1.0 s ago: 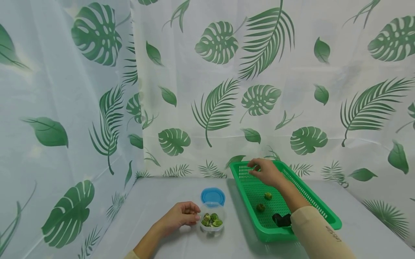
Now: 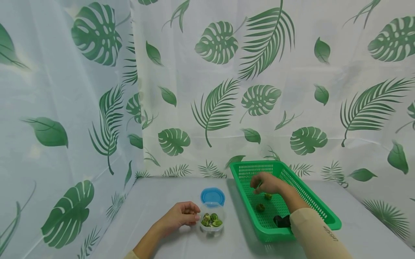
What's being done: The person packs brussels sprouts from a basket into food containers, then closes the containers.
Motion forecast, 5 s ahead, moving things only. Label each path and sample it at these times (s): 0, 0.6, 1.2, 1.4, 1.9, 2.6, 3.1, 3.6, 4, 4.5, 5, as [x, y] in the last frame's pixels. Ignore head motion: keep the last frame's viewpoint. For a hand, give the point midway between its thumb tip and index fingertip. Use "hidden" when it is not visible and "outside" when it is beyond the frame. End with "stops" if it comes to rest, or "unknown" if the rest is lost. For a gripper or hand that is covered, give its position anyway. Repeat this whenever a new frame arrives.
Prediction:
dark green brussels sprout: [260, 208] [260, 208] [260, 208] [259, 209] [259, 208] [259, 207] [258, 204] [255, 198] [254, 193] [252, 186] [250, 175]
right hand: [258, 190] [262, 198] [266, 205] [267, 206] [267, 207] [267, 206] [265, 203] [261, 197] [259, 191] [259, 184] [256, 173]

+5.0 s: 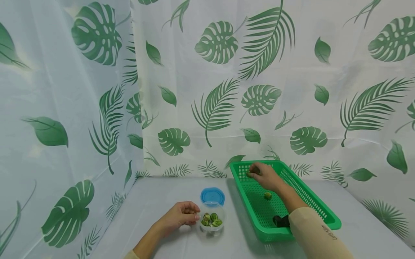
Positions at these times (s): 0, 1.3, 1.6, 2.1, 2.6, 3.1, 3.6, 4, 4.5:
dark green brussels sprout: [250, 175] [236, 154] [232, 153] [225, 154] [222, 158] [220, 165] [222, 173] [219, 178] [212, 193]
right hand: [256, 173] [244, 154] [241, 153] [235, 155] [231, 158] [230, 167] [231, 174] [228, 179] [221, 192]

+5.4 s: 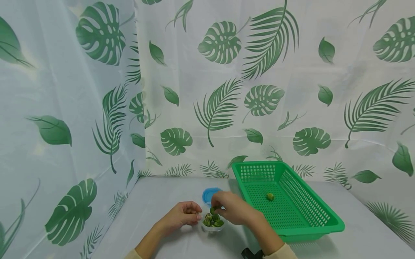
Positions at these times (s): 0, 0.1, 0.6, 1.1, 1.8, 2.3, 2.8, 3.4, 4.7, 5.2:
right hand: [220, 210] [220, 211] [220, 215] [220, 216] [220, 216] [219, 213] [215, 202] [213, 191] [231, 164] [243, 161]

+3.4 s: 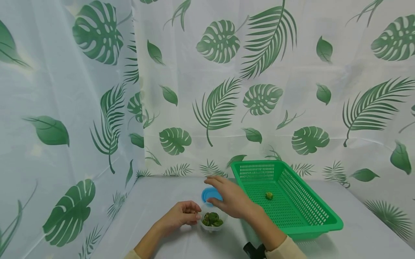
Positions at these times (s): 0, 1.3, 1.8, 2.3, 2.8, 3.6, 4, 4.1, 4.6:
right hand: [212, 191] [230, 164] [242, 160] [247, 162] [256, 165] [263, 175] [265, 181] [266, 182] [269, 186]

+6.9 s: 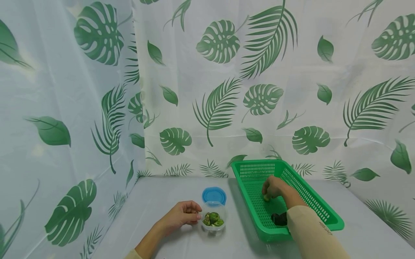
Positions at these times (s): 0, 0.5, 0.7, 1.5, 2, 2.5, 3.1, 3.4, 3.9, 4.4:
light green brussels sprout: [267, 198] [267, 198] [266, 197] [258, 188] [254, 183] [250, 177] [247, 172] [245, 168] [240, 160] [235, 155]
right hand: [271, 195] [271, 194] [271, 193] [265, 186] [261, 180] [258, 175] [255, 169] [253, 167] [249, 158] [245, 154]

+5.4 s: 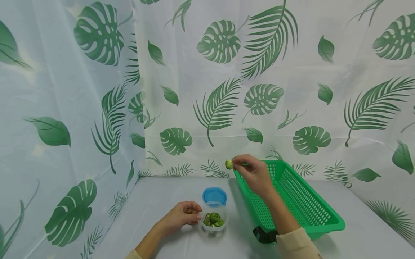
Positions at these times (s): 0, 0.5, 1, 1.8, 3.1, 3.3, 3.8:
light green brussels sprout: [229, 165] [227, 170] [226, 173] [219, 189] [214, 218] [214, 220] [214, 222]
right hand: [240, 164] [238, 169] [237, 173] [229, 188] [221, 215] [220, 217] [222, 219]

